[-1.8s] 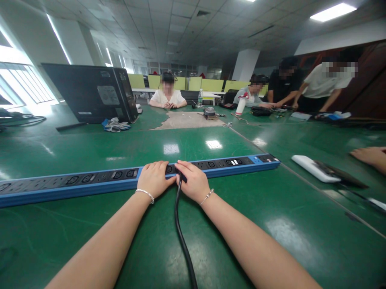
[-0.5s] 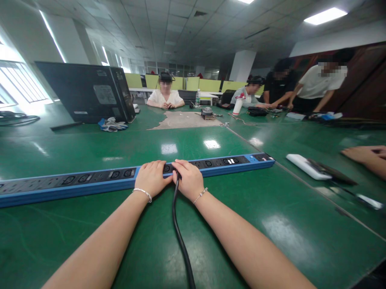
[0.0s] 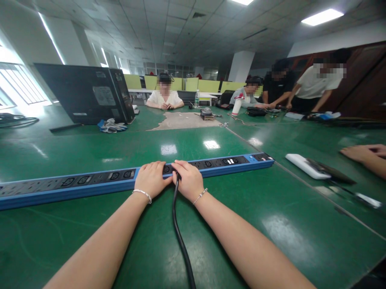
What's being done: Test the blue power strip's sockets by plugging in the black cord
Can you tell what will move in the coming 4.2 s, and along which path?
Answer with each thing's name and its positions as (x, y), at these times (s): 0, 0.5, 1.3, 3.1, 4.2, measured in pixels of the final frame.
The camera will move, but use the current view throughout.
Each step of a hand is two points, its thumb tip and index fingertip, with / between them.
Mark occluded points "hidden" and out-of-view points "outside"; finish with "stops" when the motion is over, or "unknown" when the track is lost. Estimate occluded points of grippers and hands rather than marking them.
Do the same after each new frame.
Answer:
black power cord with plug: (174, 215) (174, 217) (226, 217) (269, 215) (279, 216)
right hand: (174, 172)/(171, 165) (174, 172)/(169, 165) (213, 155)/(212, 152) (244, 156)/(242, 153) (253, 154)/(250, 152)

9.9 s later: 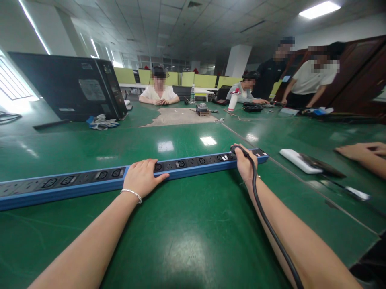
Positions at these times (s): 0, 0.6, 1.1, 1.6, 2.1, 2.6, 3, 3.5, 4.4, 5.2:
black power cord with plug: (261, 209) (233, 211) (228, 213) (229, 212) (229, 212) (226, 210) (201, 216) (189, 216) (176, 216) (176, 219)
right hand: (237, 149)/(232, 147) (212, 154)/(211, 152) (211, 158)/(211, 153) (211, 158)/(211, 153) (210, 158)/(211, 153) (209, 153)/(205, 148) (174, 159)/(173, 156) (168, 160)/(170, 156) (165, 162)/(169, 156) (166, 163)/(171, 157)

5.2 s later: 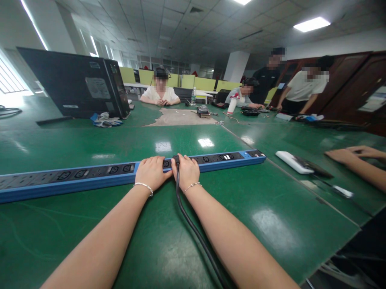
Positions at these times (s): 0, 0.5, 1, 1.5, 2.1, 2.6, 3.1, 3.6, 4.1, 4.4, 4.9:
black power cord with plug: (183, 212) (182, 213) (178, 212) (178, 212) (181, 215) (117, 227) (117, 237) (124, 237) (130, 246) (128, 241) (92, 250)
left hand: (172, 169)/(165, 159) (173, 169)/(166, 156) (171, 166)/(180, 156) (179, 158)/(176, 157) (180, 154)/(175, 154) (126, 143)/(118, 146) (138, 159)/(133, 160) (142, 161)/(136, 161) (144, 161)/(140, 160) (144, 161)/(137, 162) (96, 150)/(84, 161)
right hand: (173, 160)/(177, 155) (176, 165)/(178, 156) (178, 170)/(178, 157) (178, 170)/(178, 158) stops

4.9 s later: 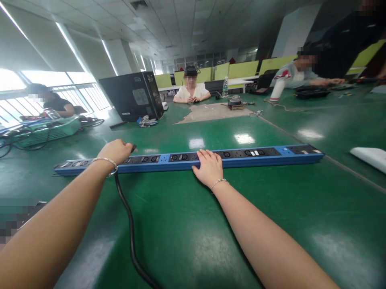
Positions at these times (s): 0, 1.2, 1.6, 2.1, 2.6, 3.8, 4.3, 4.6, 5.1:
black power cord with plug: (130, 214) (131, 217) (139, 212) (149, 214) (152, 217) (181, 212) (185, 215) (186, 209) (188, 201)
left hand: (133, 144)/(127, 152) (137, 155)/(132, 157) (146, 146)/(140, 153) (164, 154)/(159, 162) (165, 156)/(161, 155) (194, 153)/(192, 162) (196, 155)/(194, 163) unknown
right hand: (194, 165)/(197, 153) (195, 165)/(197, 153) (195, 165)/(197, 153) (195, 165)/(197, 153) (199, 165)/(201, 152) (210, 166)/(213, 152) (210, 166)/(213, 152) (211, 165)/(213, 152) (202, 158)/(200, 150)

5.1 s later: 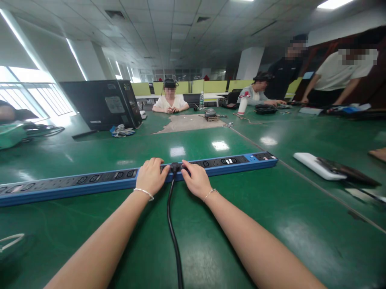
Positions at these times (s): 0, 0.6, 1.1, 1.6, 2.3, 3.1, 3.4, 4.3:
black power cord with plug: (169, 217) (172, 216) (173, 216) (167, 213) (253, 225) (249, 224) (253, 225) (257, 219)
left hand: (168, 166)/(163, 164) (167, 177)/(165, 166) stops
right hand: (182, 169)/(180, 161) (172, 164)/(174, 164) (172, 165)/(174, 163) (167, 145)/(169, 146) (220, 156)/(220, 156) (214, 156)/(215, 156) (216, 156)/(216, 157) (227, 140)/(228, 138)

